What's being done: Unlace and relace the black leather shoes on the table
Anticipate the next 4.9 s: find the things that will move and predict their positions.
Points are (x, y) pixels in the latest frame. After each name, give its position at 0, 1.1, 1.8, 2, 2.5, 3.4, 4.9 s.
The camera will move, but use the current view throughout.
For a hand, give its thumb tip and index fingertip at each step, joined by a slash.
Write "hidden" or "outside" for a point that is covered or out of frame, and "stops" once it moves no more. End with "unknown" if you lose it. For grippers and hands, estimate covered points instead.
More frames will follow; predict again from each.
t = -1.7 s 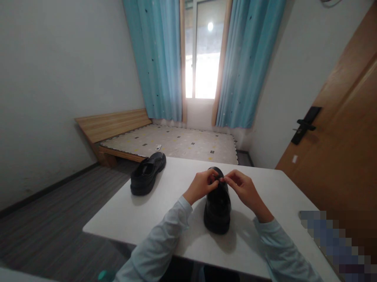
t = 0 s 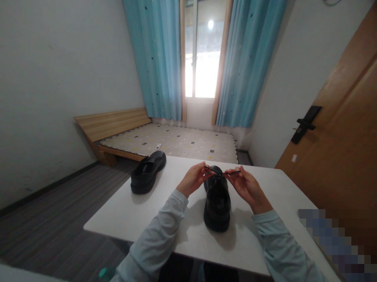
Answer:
black shoelace: (218, 175) (216, 181) (217, 184) (216, 184) (217, 183) (217, 184) (216, 179)
left hand: (206, 163)/(207, 167) (197, 158)/(194, 165) (195, 161)/(190, 166) (197, 162)/(191, 167) (214, 185)/(210, 182) (215, 181)/(211, 181) (209, 178)/(213, 179)
right hand: (240, 165)/(236, 173) (243, 165)/(248, 177) (240, 171)/(251, 182) (241, 169)/(250, 181) (221, 186)/(227, 184) (225, 186)/(220, 193) (219, 180)/(214, 178)

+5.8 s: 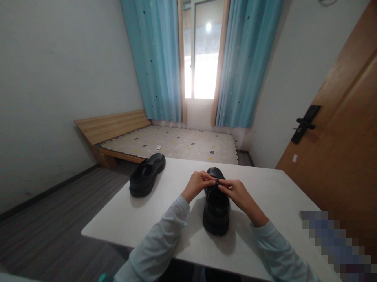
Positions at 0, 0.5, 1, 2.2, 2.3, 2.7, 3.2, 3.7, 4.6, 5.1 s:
left hand: (217, 183)/(215, 182) (218, 184)/(216, 186) (217, 183)/(217, 184) (215, 184)/(211, 187) (216, 183)/(211, 187) (215, 184)/(208, 188) (213, 187)/(206, 190) (214, 184)/(208, 188) (205, 181)/(209, 172) (205, 182)/(209, 173)
right hand: (218, 187)/(213, 181) (219, 186)/(217, 184) (219, 185)/(222, 185) (225, 188)/(228, 190) (224, 188)/(228, 192) (225, 186)/(232, 193) (226, 191)/(234, 197) (227, 184)/(232, 191) (220, 191)/(220, 184) (213, 219)/(212, 215)

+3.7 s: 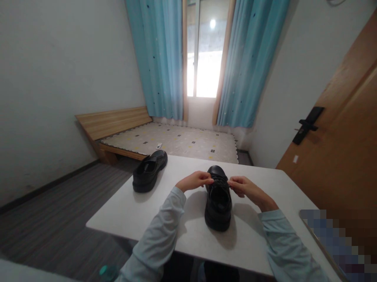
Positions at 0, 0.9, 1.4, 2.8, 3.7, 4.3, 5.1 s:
black leather shoe: (218, 201) (218, 201) (216, 197) (273, 180) (274, 180) (281, 182) (281, 182)
black shoelace: (220, 182) (216, 182) (218, 185) (278, 171) (279, 171) (285, 173) (285, 173)
left hand: (215, 181)/(208, 185) (205, 178)/(210, 170) (206, 179)/(209, 170) (203, 179)/(208, 170) (203, 179)/(207, 178) (196, 171)/(198, 171) (165, 159)/(164, 156)
right hand: (227, 181)/(232, 189) (221, 188)/(221, 181) (213, 215)/(211, 211) (280, 185)/(276, 180) (283, 188)/(279, 182) (213, 188)/(207, 187) (212, 189)/(207, 190)

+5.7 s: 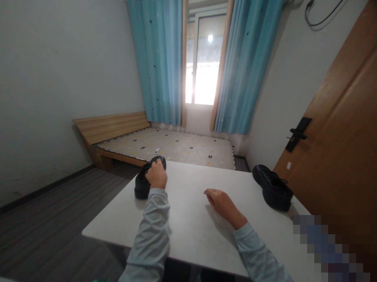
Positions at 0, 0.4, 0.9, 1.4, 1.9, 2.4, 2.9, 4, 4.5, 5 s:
black leather shoe: (149, 177) (168, 174) (199, 189) (210, 201) (216, 197) (218, 201) stops
gray insole: hidden hidden (168, 178) (168, 178) (168, 178) (168, 178) (167, 178) (195, 198) (195, 199) (195, 202)
left hand: (160, 167)/(161, 163) (175, 165)/(178, 157) (216, 180)/(216, 172) (230, 197)/(232, 182) (237, 204)/(241, 185) (190, 186)/(191, 182) (180, 188)/(183, 188) (197, 225)/(206, 219) (198, 226)/(202, 217) (169, 178)/(163, 170)
right hand: (208, 195)/(204, 196) (210, 194)/(206, 194) (220, 181)/(217, 176) (226, 180)/(221, 182) (228, 181)/(224, 181) (226, 182)/(224, 179) (226, 183)/(223, 179) (231, 186)/(225, 181) (232, 187)/(227, 181) (230, 179)/(226, 181)

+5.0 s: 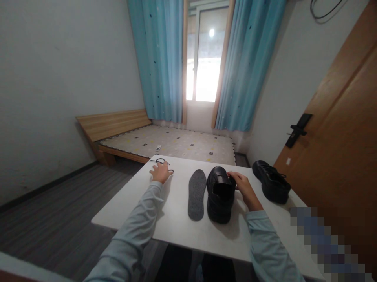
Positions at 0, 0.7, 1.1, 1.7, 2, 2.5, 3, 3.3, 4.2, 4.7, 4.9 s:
gray insole: (197, 193) (197, 193) (197, 193) (197, 193) (197, 193) (197, 193) (199, 199) (195, 197) (224, 217) (211, 214) (217, 215)
black shoelace: (162, 164) (171, 167) (194, 172) (189, 175) (188, 181) (187, 186) stops
left hand: (172, 172)/(166, 165) (176, 175)/(176, 169) (195, 171)/(197, 169) (186, 177)/(190, 177) (184, 183)/(189, 187) (197, 174)/(196, 168) (197, 175)/(201, 171) (196, 173)/(198, 173) (221, 175)/(223, 174) (225, 181)/(232, 178) (225, 181)/(229, 183)
right hand: (230, 172)/(226, 174) (231, 172)/(226, 173) (231, 172)/(226, 174) (230, 172)/(226, 173) (231, 172)/(226, 174) (230, 172)/(225, 174) (226, 174)/(224, 174) (224, 180)/(223, 175) (226, 181)/(224, 179) stops

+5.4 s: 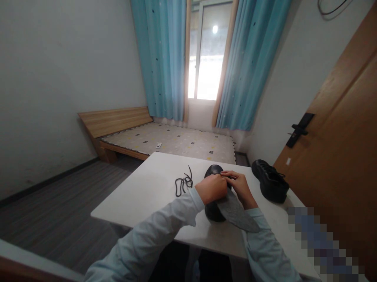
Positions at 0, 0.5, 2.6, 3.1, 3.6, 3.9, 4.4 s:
gray insole: (234, 210) (237, 202) hidden hidden hidden hidden hidden

